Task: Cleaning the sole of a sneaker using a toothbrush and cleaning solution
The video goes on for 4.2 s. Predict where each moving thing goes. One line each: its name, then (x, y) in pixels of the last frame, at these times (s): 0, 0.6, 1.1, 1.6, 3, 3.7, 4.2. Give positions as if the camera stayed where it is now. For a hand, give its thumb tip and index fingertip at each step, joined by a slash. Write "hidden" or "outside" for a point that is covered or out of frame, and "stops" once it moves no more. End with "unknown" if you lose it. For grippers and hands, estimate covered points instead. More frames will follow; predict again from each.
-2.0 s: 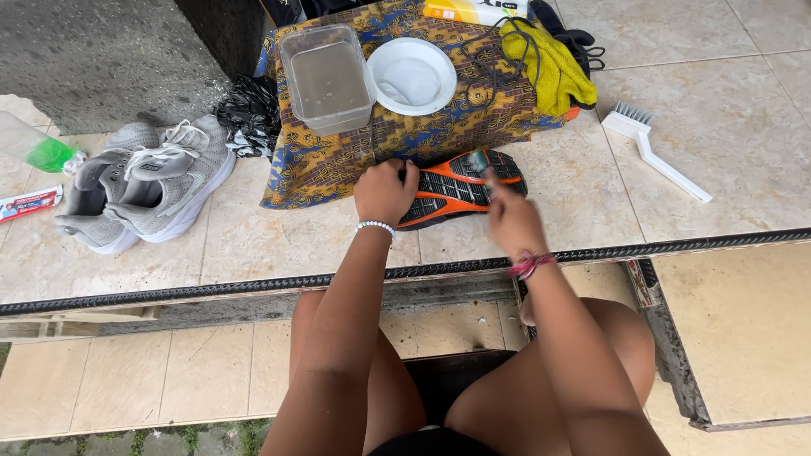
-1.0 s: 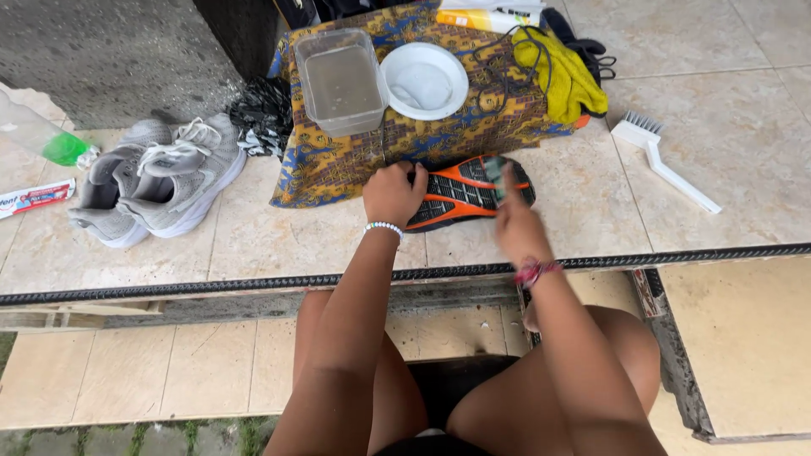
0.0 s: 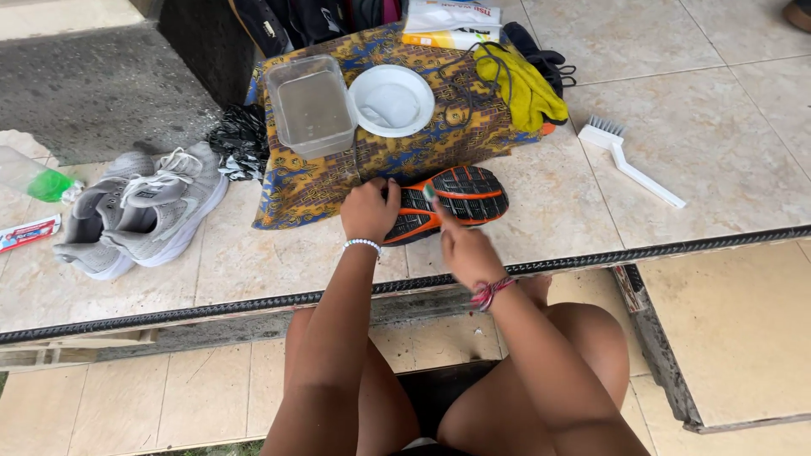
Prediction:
green toothbrush: (440, 209) (414, 221) (431, 213) (433, 217) (436, 215) (422, 219) (460, 195)
right hand: (448, 233)/(434, 198) (425, 247)/(409, 217) (449, 238)/(443, 226) (451, 236)/(447, 227) (454, 239)/(439, 205) (441, 248)/(417, 213) (467, 217)/(458, 185)

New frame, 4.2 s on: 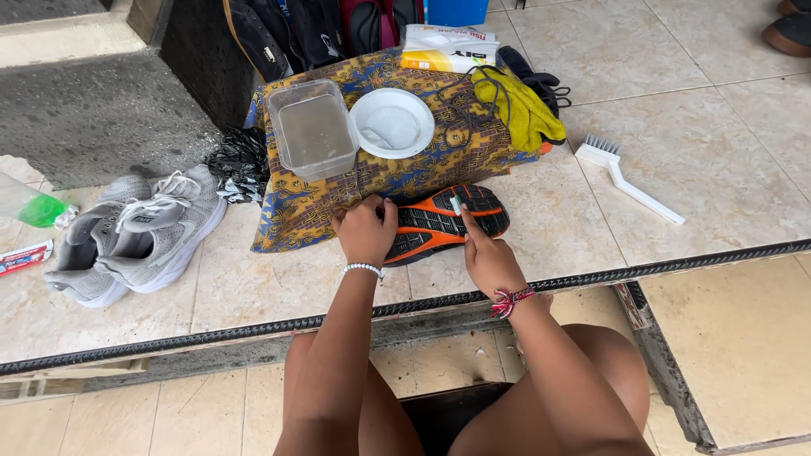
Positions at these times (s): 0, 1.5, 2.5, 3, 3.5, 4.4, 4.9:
green toothbrush: (463, 218) (463, 218) (354, 151) (422, 238) (405, 266) (469, 233) (483, 208)
left hand: (384, 203)/(384, 211) (384, 205)/(383, 209) (383, 209)/(384, 213) (378, 205)/(380, 207) (375, 199)/(382, 209) (408, 214)/(392, 218) (418, 246)/(398, 205)
right hand: (471, 240)/(460, 207) (465, 245)/(461, 216) (378, 160)/(377, 160) (438, 252)/(435, 273) (414, 281)/(416, 303) (476, 249)/(475, 269) (490, 230)/(486, 249)

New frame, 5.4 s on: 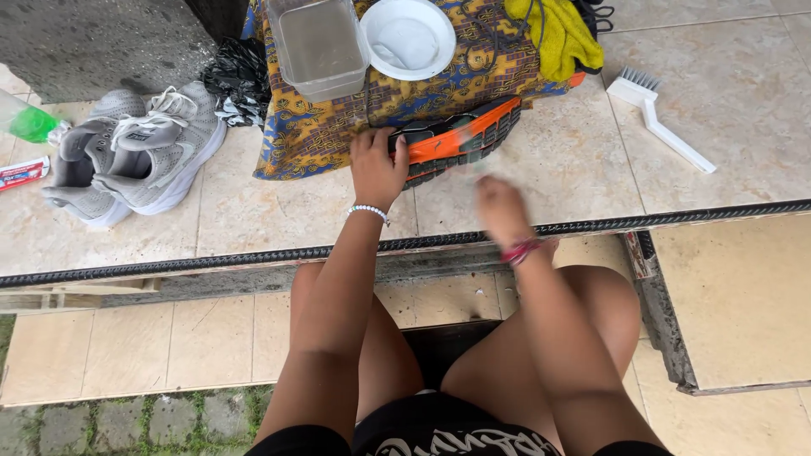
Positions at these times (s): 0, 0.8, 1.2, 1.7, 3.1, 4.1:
black and orange sneaker: (446, 141) (474, 173) (467, 149) (456, 150) (471, 151) (470, 156)
green toothbrush: (476, 160) (489, 189) (477, 143) (347, 33) (486, 159) (461, 167)
left hand: (401, 141)/(392, 134) (435, 201)/(426, 182) (454, 152)/(438, 181) (432, 132)/(422, 160) (431, 142)/(426, 146) (443, 141)/(447, 160)
right hand: (480, 186)/(476, 205) (494, 210)/(488, 230) (482, 166)/(485, 148) (363, 36)/(357, 37) (491, 189)/(482, 163) (468, 196)/(463, 173)

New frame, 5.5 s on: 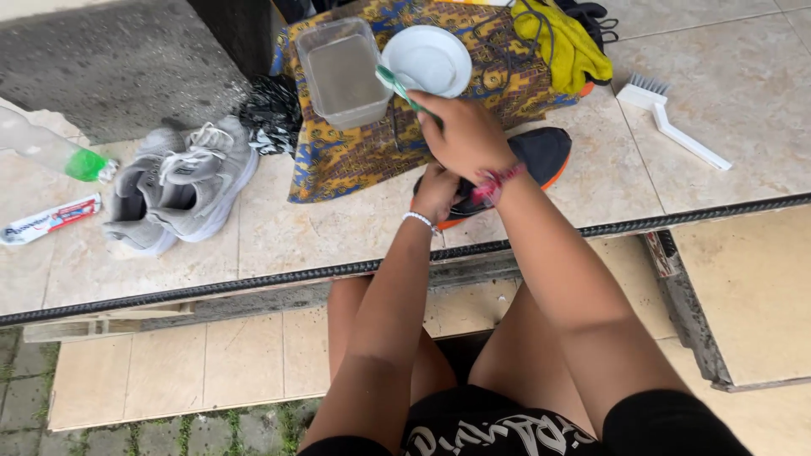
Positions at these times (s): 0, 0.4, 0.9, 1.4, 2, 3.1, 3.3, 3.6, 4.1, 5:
black and orange sneaker: (497, 177) (485, 177) (484, 165) (489, 172) (493, 179) (487, 170) (487, 171) (488, 170) (486, 172) (495, 166)
green toothbrush: (408, 96) (356, 94) (493, 169) (519, 160) (498, 187) (547, 152) (504, 169) (562, 143) (559, 146) (558, 156)
left hand: (467, 161)/(469, 166) (463, 161)/(472, 153) (461, 146)/(467, 132) (452, 144)/(469, 136) (484, 171)/(478, 143) (462, 164)/(457, 145) (466, 165)/(461, 147) (468, 164)/(461, 147) (471, 164)/(460, 146) (471, 158)/(461, 139)
right hand: (428, 114)/(405, 97) (369, 84)/(353, 94) (512, 193)/(498, 173) (529, 193)/(520, 165) (501, 214)/(493, 189) (553, 172)/(544, 165) (507, 202)/(500, 164) (560, 170)/(558, 139) (555, 166)/(554, 135) (560, 172)/(570, 145)

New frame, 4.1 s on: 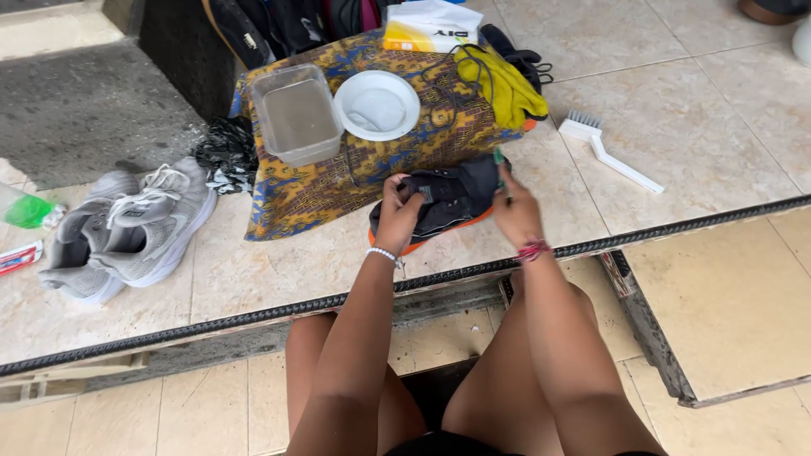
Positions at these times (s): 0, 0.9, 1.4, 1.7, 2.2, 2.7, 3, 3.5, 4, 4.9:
green toothbrush: (503, 176) (504, 185) (494, 190) (428, 217) (436, 216) (434, 215) (487, 185) (482, 196) (468, 199) (509, 173)
right hand: (501, 194)/(498, 166) (507, 200)/(514, 175) (501, 211)/(499, 186) (445, 248)/(432, 221) (451, 244)/(440, 218) (453, 246)/(436, 221) (490, 213)/(481, 206) (488, 220)/(476, 192) (474, 226)/(466, 197) (508, 196)/(510, 171)

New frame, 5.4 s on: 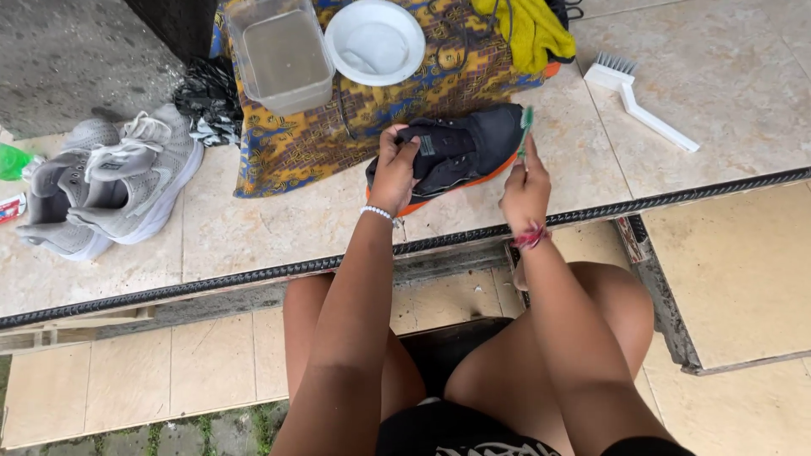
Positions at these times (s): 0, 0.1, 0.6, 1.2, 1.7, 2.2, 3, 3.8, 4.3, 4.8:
black and orange sneaker: (449, 153) (446, 155) (446, 157) (459, 159) (429, 155) (443, 157) (437, 148) (448, 150) (455, 151) (454, 146)
green toothbrush: (523, 139) (514, 142) (474, 156) (484, 117) (449, 126) (307, 69) (424, 166) (417, 182) (430, 178) (433, 178)
left hand: (412, 139)/(411, 132) (412, 140)/(408, 131) (403, 190)/(367, 170) (410, 180)/(383, 150) (385, 185)/(380, 164) (374, 170)/(345, 159) (379, 163)/(356, 158) (401, 171)/(380, 139) (430, 189)/(385, 136) (422, 183)/(381, 137)
right hand: (523, 162)/(527, 136) (509, 178)/(514, 140) (475, 182)/(476, 151) (479, 156)/(490, 115) (456, 158)/(455, 120) (325, 79)/(316, 84) (432, 197)/(425, 185) (429, 218)/(412, 177) (438, 211)/(423, 170) (443, 211)/(428, 173)

